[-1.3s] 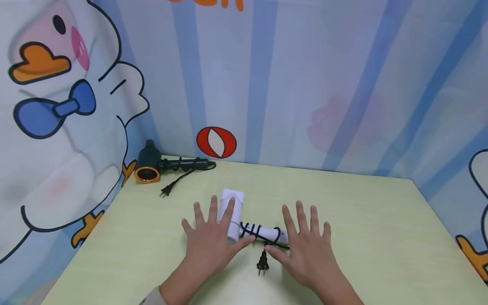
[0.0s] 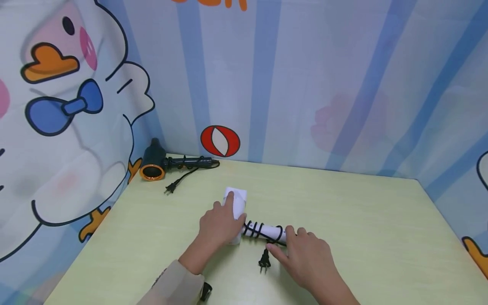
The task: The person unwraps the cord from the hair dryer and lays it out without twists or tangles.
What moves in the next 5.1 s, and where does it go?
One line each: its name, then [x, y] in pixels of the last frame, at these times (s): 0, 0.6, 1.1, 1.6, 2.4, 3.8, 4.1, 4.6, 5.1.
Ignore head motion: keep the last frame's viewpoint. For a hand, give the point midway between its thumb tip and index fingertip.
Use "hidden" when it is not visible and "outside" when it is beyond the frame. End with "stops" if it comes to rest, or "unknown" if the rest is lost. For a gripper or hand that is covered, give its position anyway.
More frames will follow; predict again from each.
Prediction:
white hair dryer with black cord: [249, 229] [250, 228] [250, 228] [250, 229] [250, 228] [240, 219] [237, 220] stops
left hand: [238, 200] [237, 197] [237, 197] [238, 197] [238, 197] [228, 189] stops
right hand: [276, 235] [274, 233] [269, 235] [261, 246] [260, 250] [270, 235] [269, 227] [288, 213] [287, 206]

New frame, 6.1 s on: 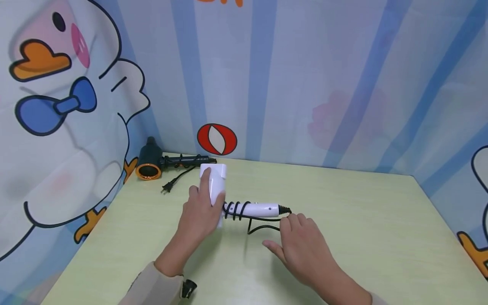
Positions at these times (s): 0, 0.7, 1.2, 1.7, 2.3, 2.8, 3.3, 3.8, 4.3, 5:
white hair dryer with black cord: [232, 209] [227, 207] [229, 212] [231, 217] [234, 223] [234, 222] [232, 217] [230, 213] [230, 213] [227, 211]
left hand: [218, 179] [213, 178] [215, 180] [218, 183] [222, 187] [222, 187] [219, 184] [218, 181] stops
right hand: [274, 233] [280, 232] [290, 220] [298, 208] [301, 199] [299, 198] [296, 208] [293, 219] [287, 232] [285, 234]

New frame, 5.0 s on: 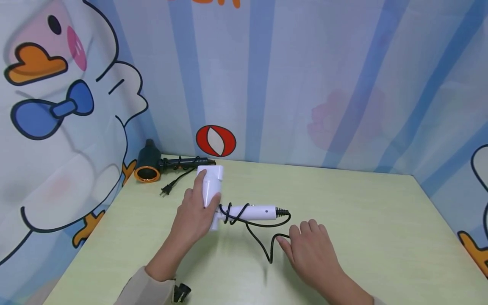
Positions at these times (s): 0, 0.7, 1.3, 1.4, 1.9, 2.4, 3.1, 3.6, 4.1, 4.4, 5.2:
white hair dryer with black cord: [226, 213] [227, 216] [228, 220] [228, 221] [229, 224] [229, 224] [229, 223] [227, 221] stops
right hand: [285, 236] [291, 225] [296, 208] [296, 206] [298, 199] [297, 202] [296, 218] [292, 233] [291, 236] [299, 230] [324, 230]

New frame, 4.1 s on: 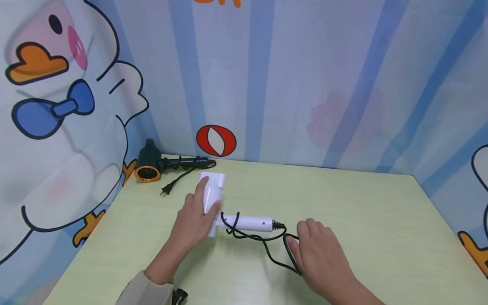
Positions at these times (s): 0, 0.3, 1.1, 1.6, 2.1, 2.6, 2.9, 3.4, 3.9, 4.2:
right hand: [291, 235] [299, 229] [324, 230] [339, 237] [345, 237] [354, 230] [356, 228] [358, 228] [348, 218] [325, 210]

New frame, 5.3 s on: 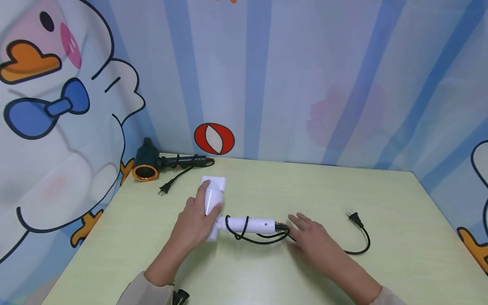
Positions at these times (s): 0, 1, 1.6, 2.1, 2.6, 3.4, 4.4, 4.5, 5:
right hand: [283, 228] [283, 231] [290, 214] [295, 205] [296, 207] [290, 226] [282, 236] [283, 233] [288, 222]

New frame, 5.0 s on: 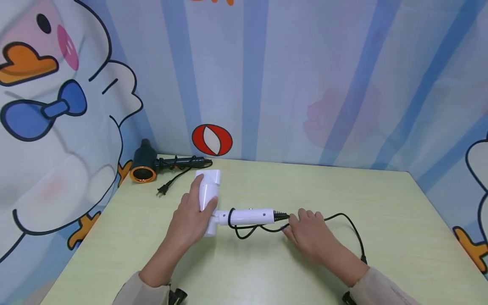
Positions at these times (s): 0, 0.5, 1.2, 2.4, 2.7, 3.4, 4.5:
left hand: [211, 184] [213, 185] [217, 192] [214, 191] [213, 190] [210, 190] [206, 191]
right hand: [286, 223] [290, 216] [297, 202] [297, 200] [297, 201] [307, 195] [353, 201]

